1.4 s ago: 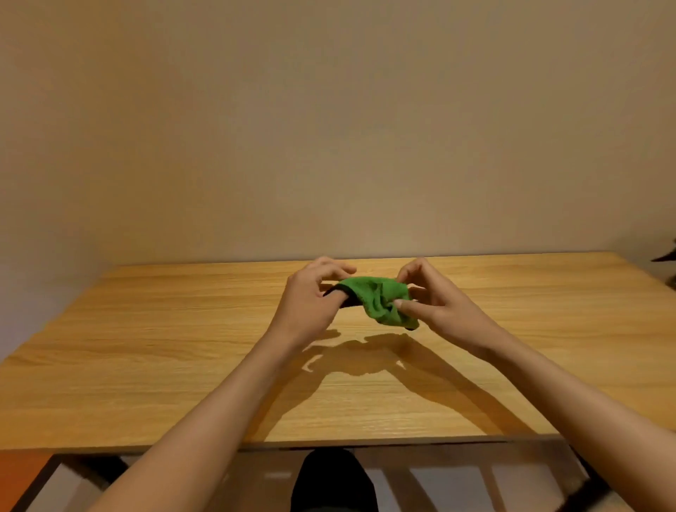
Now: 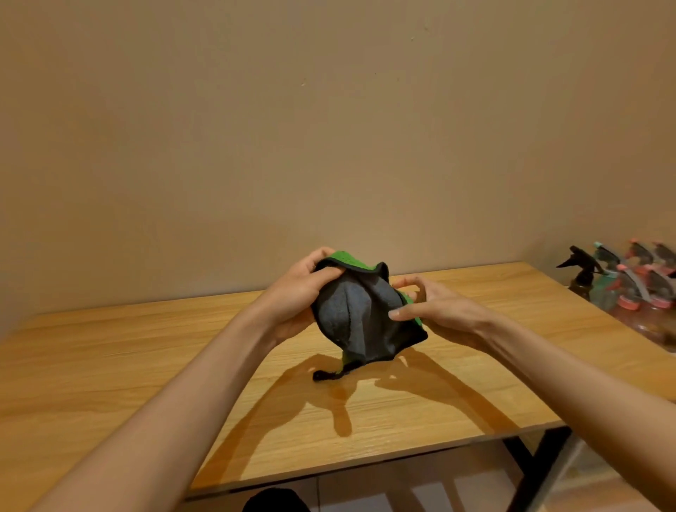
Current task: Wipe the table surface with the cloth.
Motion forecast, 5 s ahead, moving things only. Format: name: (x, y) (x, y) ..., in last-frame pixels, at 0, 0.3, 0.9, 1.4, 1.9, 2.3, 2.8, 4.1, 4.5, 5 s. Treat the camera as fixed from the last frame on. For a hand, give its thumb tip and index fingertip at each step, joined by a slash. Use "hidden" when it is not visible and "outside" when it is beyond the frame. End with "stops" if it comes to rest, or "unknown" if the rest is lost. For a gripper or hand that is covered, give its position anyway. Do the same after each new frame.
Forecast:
green and gray microfiber cloth: (364, 311) (367, 296) (347, 307) (351, 283) (358, 289) (357, 295) (358, 318) (376, 313) (455, 307) (525, 287)
left hand: (345, 265)/(351, 267) (345, 249)/(350, 248) (292, 265)/(301, 258) (278, 272)/(286, 250) (294, 282)/(291, 266) (281, 302)/(292, 286) (345, 275)/(359, 286) (359, 311)/(353, 276) (436, 298)/(427, 290) (515, 288)/(513, 270)
right hand: (388, 320)/(388, 290) (399, 316)/(388, 309) (406, 310)/(401, 296) (444, 256)/(441, 257) (430, 263)/(423, 270) (428, 285)/(422, 262) (356, 299)/(352, 274) (400, 296)/(391, 283) (478, 314)/(475, 288) (542, 282)/(539, 269)

